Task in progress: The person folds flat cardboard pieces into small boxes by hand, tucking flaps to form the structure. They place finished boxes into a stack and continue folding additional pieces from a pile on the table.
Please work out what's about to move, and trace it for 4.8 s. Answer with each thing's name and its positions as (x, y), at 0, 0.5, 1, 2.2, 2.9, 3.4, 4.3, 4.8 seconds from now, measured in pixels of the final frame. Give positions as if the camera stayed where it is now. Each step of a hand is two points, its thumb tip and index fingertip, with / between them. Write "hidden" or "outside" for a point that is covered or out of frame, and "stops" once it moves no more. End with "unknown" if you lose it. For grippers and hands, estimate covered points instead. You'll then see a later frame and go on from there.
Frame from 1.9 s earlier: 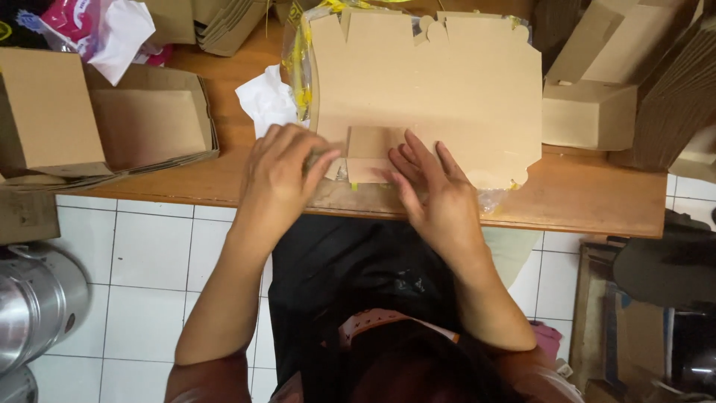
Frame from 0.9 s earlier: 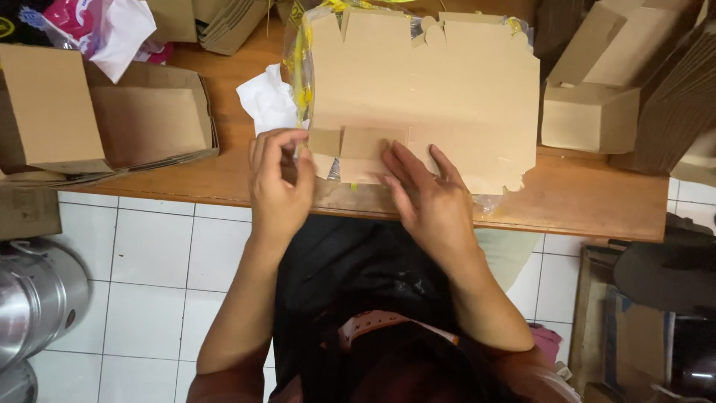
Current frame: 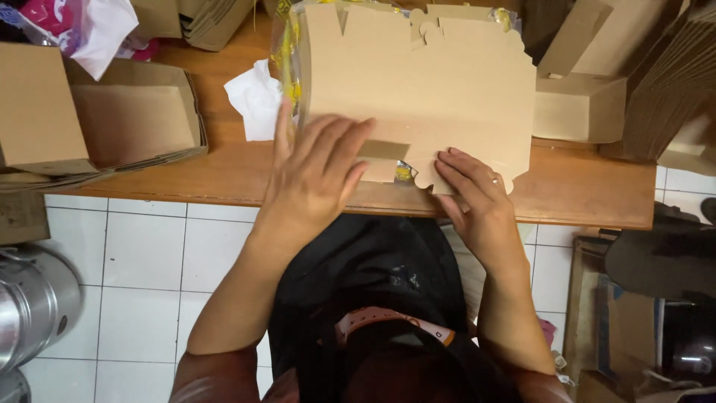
flat brown cardboard box blank: (418, 95) (420, 93) (423, 93) (417, 92) (419, 96) (417, 95) (422, 79) (422, 78)
left hand: (368, 161)/(373, 123) (410, 173)/(411, 161) (414, 166)/(411, 168) (407, 188)/(420, 162) (427, 189)/(414, 149) (442, 189)/(411, 151) (450, 134)/(451, 130) (459, 183)/(458, 150)
right hand: (432, 191)/(435, 165) (418, 191)/(425, 158) (430, 188)/(434, 169) (415, 149)/(410, 132) (424, 154)/(450, 90) (477, 199)/(477, 160) (477, 144)/(508, 101) (473, 171)/(474, 147)

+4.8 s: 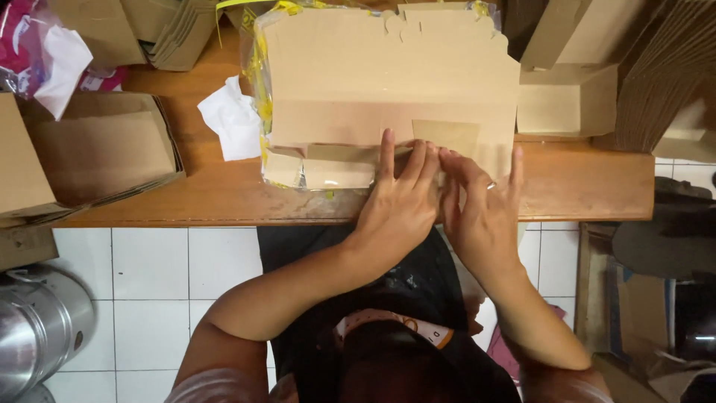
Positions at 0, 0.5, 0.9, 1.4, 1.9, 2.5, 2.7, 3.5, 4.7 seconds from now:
flat brown cardboard box blank: (394, 87) (390, 95) (383, 95) (384, 100) (385, 99) (385, 99) (390, 102) (382, 113) (373, 112)
left hand: (440, 193)/(437, 158) (439, 180)/(445, 158) (429, 177)/(448, 168) (418, 186)/(421, 186) (443, 204)/(443, 172) (449, 207)/(446, 168) (442, 179)/(468, 165) (424, 211)/(424, 210) (382, 198)/(389, 216)
right hand: (454, 179)/(452, 156) (472, 194)/(496, 179) (477, 189)/(476, 177) (469, 180)/(464, 171) (463, 168)/(469, 145) (497, 184)/(524, 170) (507, 192)/(526, 159) (493, 148)/(489, 139) (479, 135)/(462, 128)

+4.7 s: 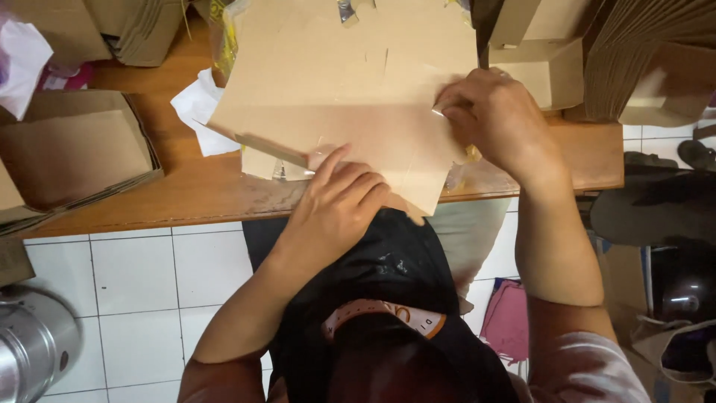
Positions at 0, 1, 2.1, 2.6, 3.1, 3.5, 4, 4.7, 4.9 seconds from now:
flat brown cardboard box blank: (352, 95) (362, 98) (362, 96) (367, 100) (371, 100) (374, 100) (372, 98) (375, 102) (378, 102)
left hand: (368, 180)/(376, 197) (394, 208)/(387, 182) (376, 184)/(389, 187) (409, 203)/(406, 130) (471, 152)/(435, 72) (470, 155)/(424, 102) (428, 173)/(407, 110) (359, 187)/(370, 188) (354, 184)/(371, 189)
right hand: (458, 113)/(441, 107) (436, 143)/(446, 121) (445, 89)/(436, 89) (408, 132)/(406, 96) (419, 155)/(421, 118) (418, 130)/(426, 106) (414, 129)/(413, 110) (428, 124)/(427, 116) (420, 87)/(420, 66)

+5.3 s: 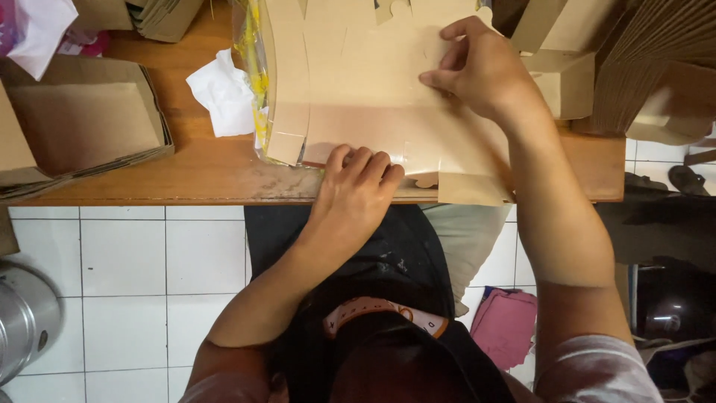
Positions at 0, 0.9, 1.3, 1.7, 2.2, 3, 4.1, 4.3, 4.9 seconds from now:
flat brown cardboard box blank: (397, 94) (398, 95) (401, 97) (402, 101) (410, 102) (415, 103) (427, 119) stops
left hand: (371, 172)/(386, 177) (378, 169)/(389, 177) (373, 176)/(388, 179) (403, 178)/(392, 181) (375, 168)/(364, 171) (379, 165)/(368, 166) (402, 118)/(383, 67) (389, 111)/(383, 67) (375, 112)/(379, 75)
right hand: (424, 80)/(445, 41) (403, 102)/(423, 84) (399, 112)/(420, 72) (403, 115)/(434, 81) (413, 123)/(419, 67) (392, 85)/(402, 47) (404, 112)/(386, 89) (394, 106)/(387, 88) (408, 101)/(406, 68)

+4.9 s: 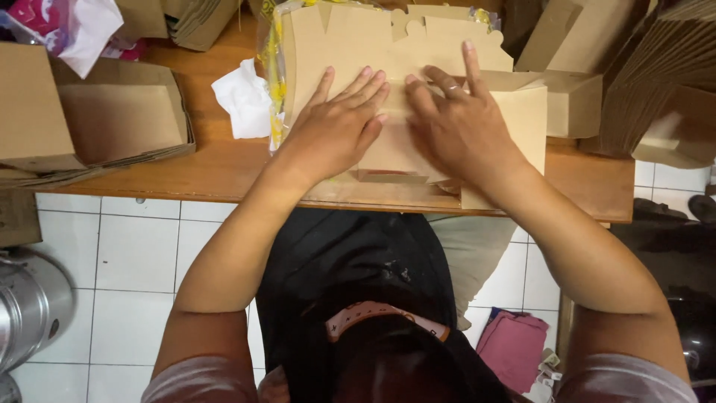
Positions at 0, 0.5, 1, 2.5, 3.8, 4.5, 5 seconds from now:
flat brown cardboard box blank: (433, 129) (437, 132) (434, 130) (407, 121) (402, 78) (389, 88) (395, 86)
left hand: (381, 120)/(388, 85) (325, 89)/(340, 35) (338, 92)/(357, 55) (313, 91)/(314, 94) (372, 187)/(376, 147) (372, 199)/(358, 172) (339, 166)/(354, 149)
right hand: (414, 111)/(413, 80) (419, 114)/(401, 94) (406, 115)/(392, 90) (390, 177)/(360, 179) (441, 185)/(445, 164) (414, 198)/(418, 159) (439, 174)/(434, 152)

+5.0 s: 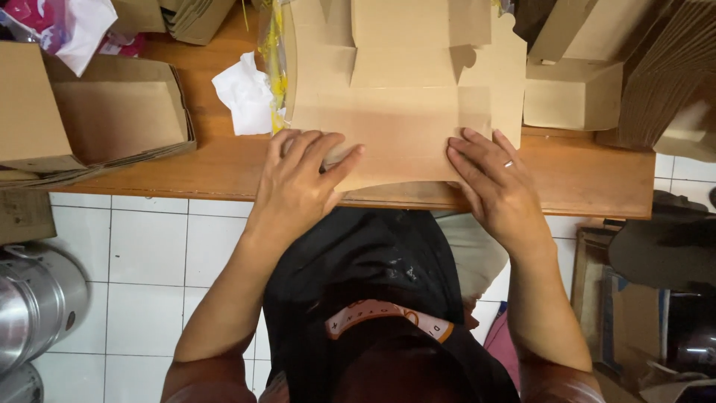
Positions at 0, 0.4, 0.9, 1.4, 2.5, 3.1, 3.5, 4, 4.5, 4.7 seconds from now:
flat brown cardboard box blank: (405, 84) (407, 84) (413, 80) (422, 79) (415, 83) (412, 90) (423, 113) (420, 109) (428, 98) (430, 87)
left hand: (347, 167)/(361, 150) (367, 174)/(366, 157) (386, 167)/(368, 162) (397, 173)/(412, 136) (338, 172)/(333, 147) (328, 143)/(363, 123) (341, 144)/(383, 135) (329, 167)/(369, 134) (367, 161)/(356, 155) (377, 141)/(345, 148)
right hand: (450, 175)/(446, 152) (447, 180)/(440, 160) (445, 162)/(447, 155) (438, 142)/(452, 114) (485, 166)/(491, 133) (482, 172)/(474, 196) (504, 154)/(469, 137) (535, 209)/(479, 153) (474, 182)/(479, 157) (479, 149)/(489, 149)

